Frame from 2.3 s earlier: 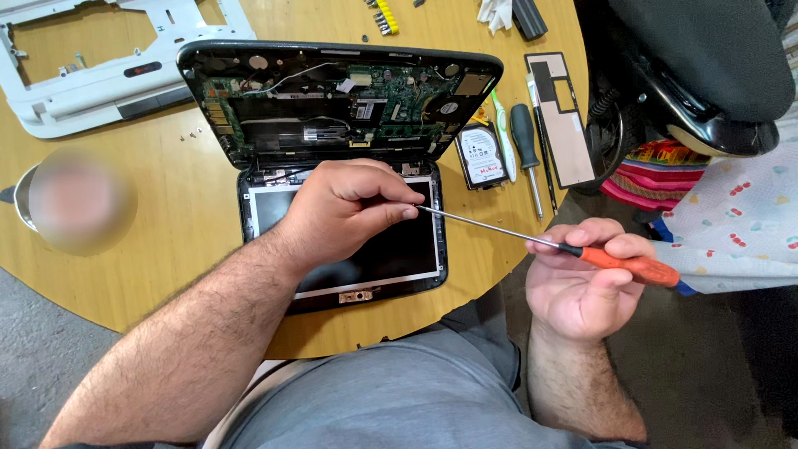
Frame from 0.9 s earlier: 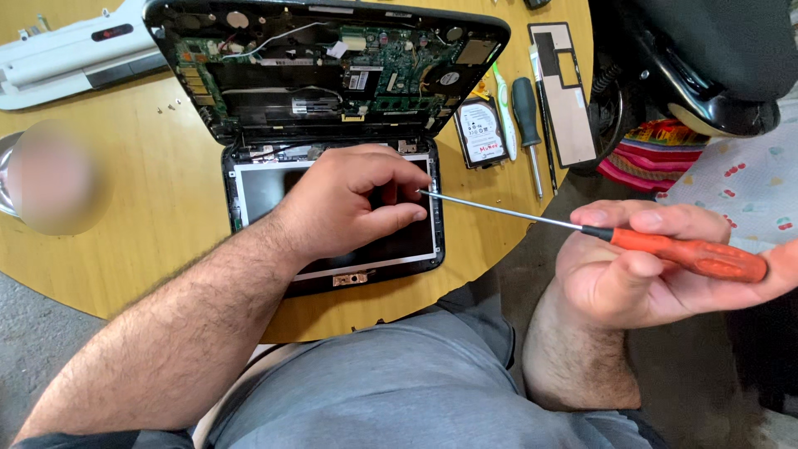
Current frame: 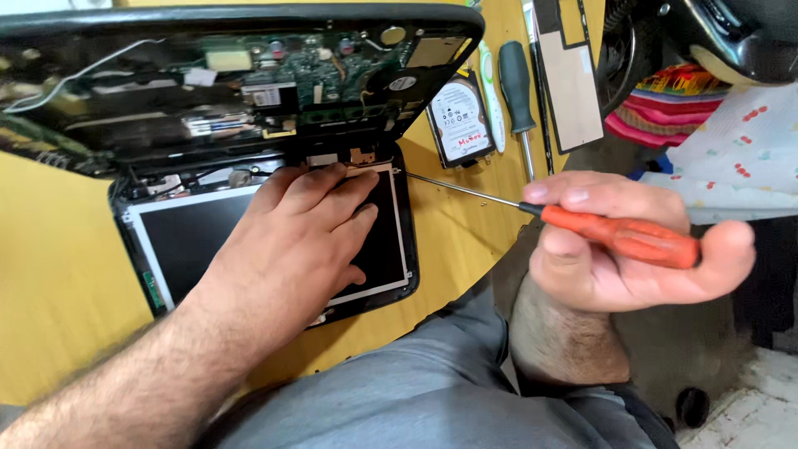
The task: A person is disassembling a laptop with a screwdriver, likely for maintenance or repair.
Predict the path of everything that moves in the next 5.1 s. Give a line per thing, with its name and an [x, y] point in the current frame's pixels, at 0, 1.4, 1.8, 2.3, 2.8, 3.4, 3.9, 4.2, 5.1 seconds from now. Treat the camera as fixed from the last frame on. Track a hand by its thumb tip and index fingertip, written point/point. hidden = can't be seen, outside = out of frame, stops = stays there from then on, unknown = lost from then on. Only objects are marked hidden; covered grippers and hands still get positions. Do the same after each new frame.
orange-handled screwdriver: [555, 216] [502, 200] [473, 217] [397, 301] [428, 295] [445, 286] [462, 204] [466, 188] [464, 163]
left hand: [360, 286]/[367, 211] [358, 290]/[359, 217] [360, 289]/[354, 225] [357, 284]/[352, 229] [394, 290]/[387, 184] [392, 287]/[382, 177] [383, 276]/[370, 188] [380, 274]/[372, 184] [381, 274]/[366, 192]
right hand: [575, 234]/[749, 247] [567, 223]/[674, 203] [532, 212]/[628, 238] [412, 307]/[452, 373] [471, 339]/[513, 376] [478, 341]/[537, 377] [505, 223]/[613, 201] [545, 190]/[632, 148] [520, 142]/[607, 97]

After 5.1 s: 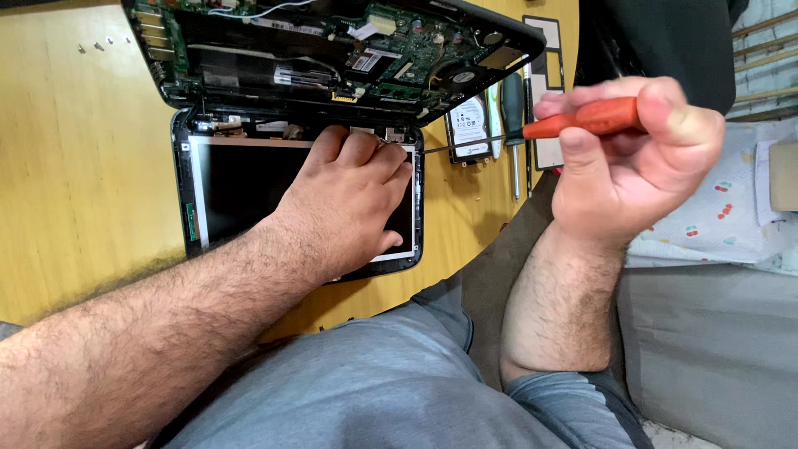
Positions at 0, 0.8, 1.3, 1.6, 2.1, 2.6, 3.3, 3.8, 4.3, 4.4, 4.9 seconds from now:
orange-handled screwdriver: [536, 130] [549, 128] [526, 134] [536, 122] [542, 119] [553, 130] [666, 225] [500, 276] [447, 257] stops
left hand: [399, 241]/[402, 165] [397, 242]/[402, 164] [394, 243]/[398, 171] [395, 241]/[400, 168] [394, 240]/[397, 170] [393, 228]/[389, 178] [387, 216]/[384, 184] [356, 224]/[366, 174] [242, 181]/[238, 145] [239, 180]/[236, 138] [244, 181]/[226, 131]
right hand: [576, 121]/[650, 91] [578, 116]/[663, 107] [583, 145]/[629, 118] [580, 128]/[638, 91] [597, 120]/[657, 114] [615, 129]/[684, 111] [757, 263]/outside [461, 280]/[473, 244] [428, 262]/[430, 230] [428, 259]/[429, 231] [426, 261]/[432, 237]

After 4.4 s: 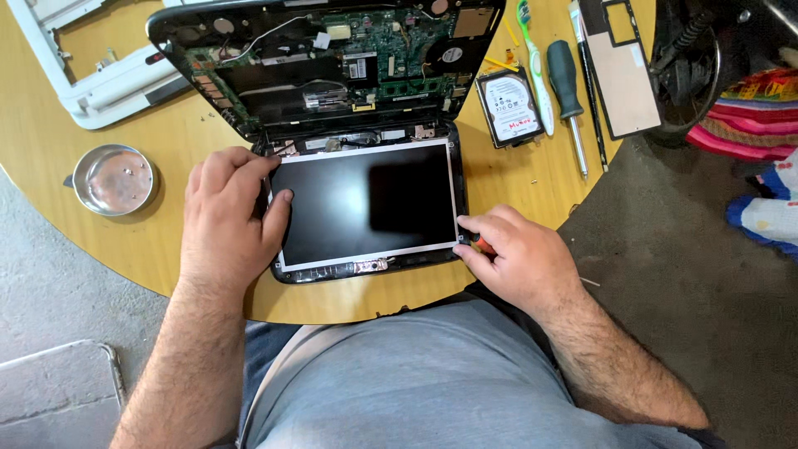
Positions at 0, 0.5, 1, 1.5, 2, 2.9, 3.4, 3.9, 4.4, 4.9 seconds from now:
orange-handled screwdriver: [481, 244] [480, 244] [486, 240] [739, 237] [613, 188] [580, 278] [579, 290] [561, 306] [549, 311] [542, 311]
tiny metal screw: hidden hidden hidden hidden [511, 160] [382, 282] [382, 287] [380, 298] [380, 295] [373, 296]
left hand: [285, 194]/[276, 162] [289, 194]/[269, 159] [290, 191]/[262, 156] [284, 194]/[266, 164] [283, 193]/[267, 164] [391, 291]/[400, 269] [390, 286]/[392, 279] [385, 292]/[392, 286] [383, 291]/[393, 281] [374, 290]/[386, 275]
right hand: [464, 250]/[459, 221] [461, 251]/[464, 227] [467, 253]/[468, 219] [791, 252]/[794, 213] [642, 208]/[662, 175] [683, 307]/[661, 243] [674, 316]/[658, 254] [648, 344]/[640, 279] [628, 355]/[628, 291] [626, 352]/[620, 294]

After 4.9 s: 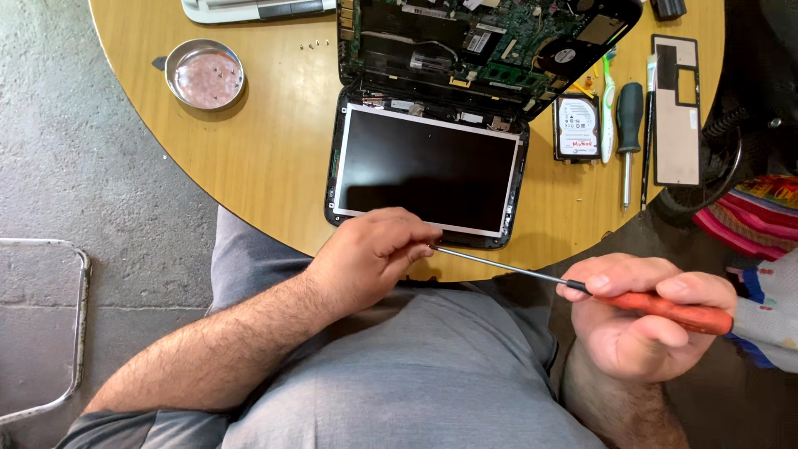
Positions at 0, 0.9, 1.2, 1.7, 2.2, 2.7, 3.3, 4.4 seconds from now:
orange-handled screwdriver: [595, 292] [605, 308] [595, 317] [494, 250] [388, 207] [367, 202] [326, 205] [312, 202]
tiny metal screw: [434, 247] [427, 259] [417, 266] [347, 215] [294, 189] [287, 190] [259, 191] [249, 187]
left hand: [427, 246]/[440, 237] [425, 257]/[419, 256] [415, 268]/[410, 267] [333, 237]/[330, 225] [323, 225]/[326, 204] [310, 217]/[318, 206] stops
right hand: [672, 334]/[671, 291] [650, 335]/[730, 289] [652, 341]/[775, 325] [542, 278]/[628, 238] [427, 234]/[433, 170] [404, 231]/[391, 172] [356, 233]/[341, 206] [350, 259]/[348, 210]

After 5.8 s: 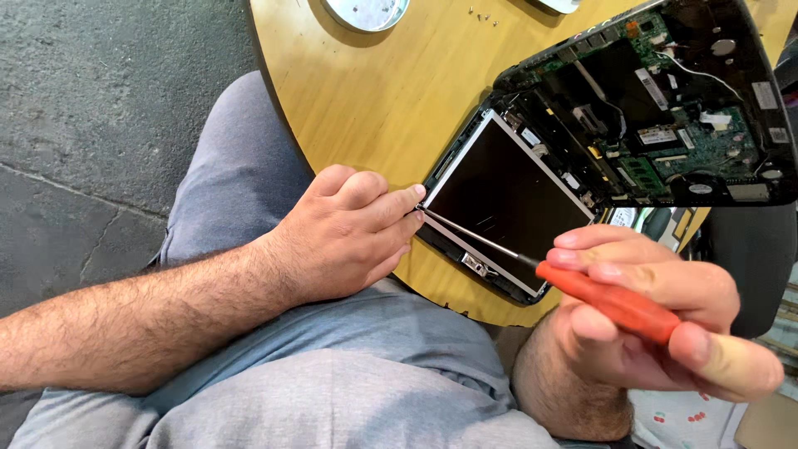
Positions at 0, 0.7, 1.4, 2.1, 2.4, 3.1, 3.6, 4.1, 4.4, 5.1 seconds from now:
orange-handled screwdriver: [549, 272] [537, 307] [540, 278] [545, 272] [539, 273] [694, 432] outside outside outside [608, 359]
tiny metal screw: [420, 208] [416, 206] [419, 204] [420, 207] [418, 207] [517, 328] [606, 399] [605, 421] [577, 419] [506, 288]
left hand: [406, 240]/[422, 217] [405, 239]/[423, 214] [415, 236]/[426, 213] [415, 239]/[428, 213] [413, 239]/[424, 214] [414, 261]/[437, 228] [417, 214]/[412, 210] [430, 224]/[422, 222] [423, 234]/[421, 221] [424, 243]/[425, 225]
right hand: [577, 325]/[680, 340] [633, 394]/[615, 407] [591, 366]/[676, 357] [573, 323]/[689, 348] [535, 314]/[667, 343] outside outside outside outside [607, 382]/[720, 420]

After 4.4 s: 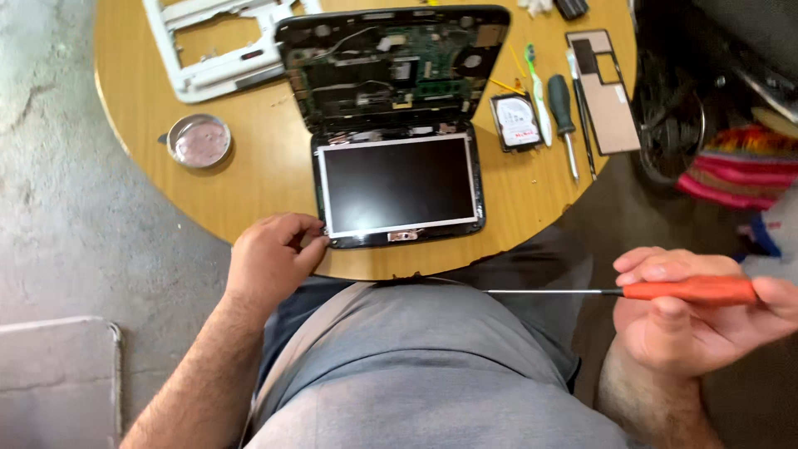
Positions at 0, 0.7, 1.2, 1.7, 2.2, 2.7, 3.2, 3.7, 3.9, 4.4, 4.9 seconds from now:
orange-handled screwdriver: [627, 291] [347, 227] [340, 226] [315, 229] [299, 230] [286, 219] [293, 206] [286, 215] [283, 226] [268, 236] [283, 238]
tiny metal screw: [489, 292] [270, 231] [271, 230] [257, 236] [248, 240] [240, 241] [299, 229] [242, 244] [237, 243] [227, 245] [239, 244]
left hand: [318, 239]/[316, 232] [321, 244]/[315, 233] [326, 245]/[318, 230] [327, 244]/[321, 234] [324, 245]/[318, 236] [311, 247]/[320, 219] [328, 231]/[340, 231] [311, 229]/[320, 221] [314, 252]/[317, 226] [319, 243]/[316, 236] [318, 242]/[316, 235]
right hand: [666, 306]/[759, 289] [374, 242]/[385, 212] [364, 238]/[376, 210] [345, 242]/[352, 215] [320, 243]/[331, 230] [313, 224]/[303, 205] [326, 194]/[293, 163] [309, 210]/[275, 158] [314, 232]/[274, 187] [300, 252]/[278, 229] [310, 244]/[301, 231]

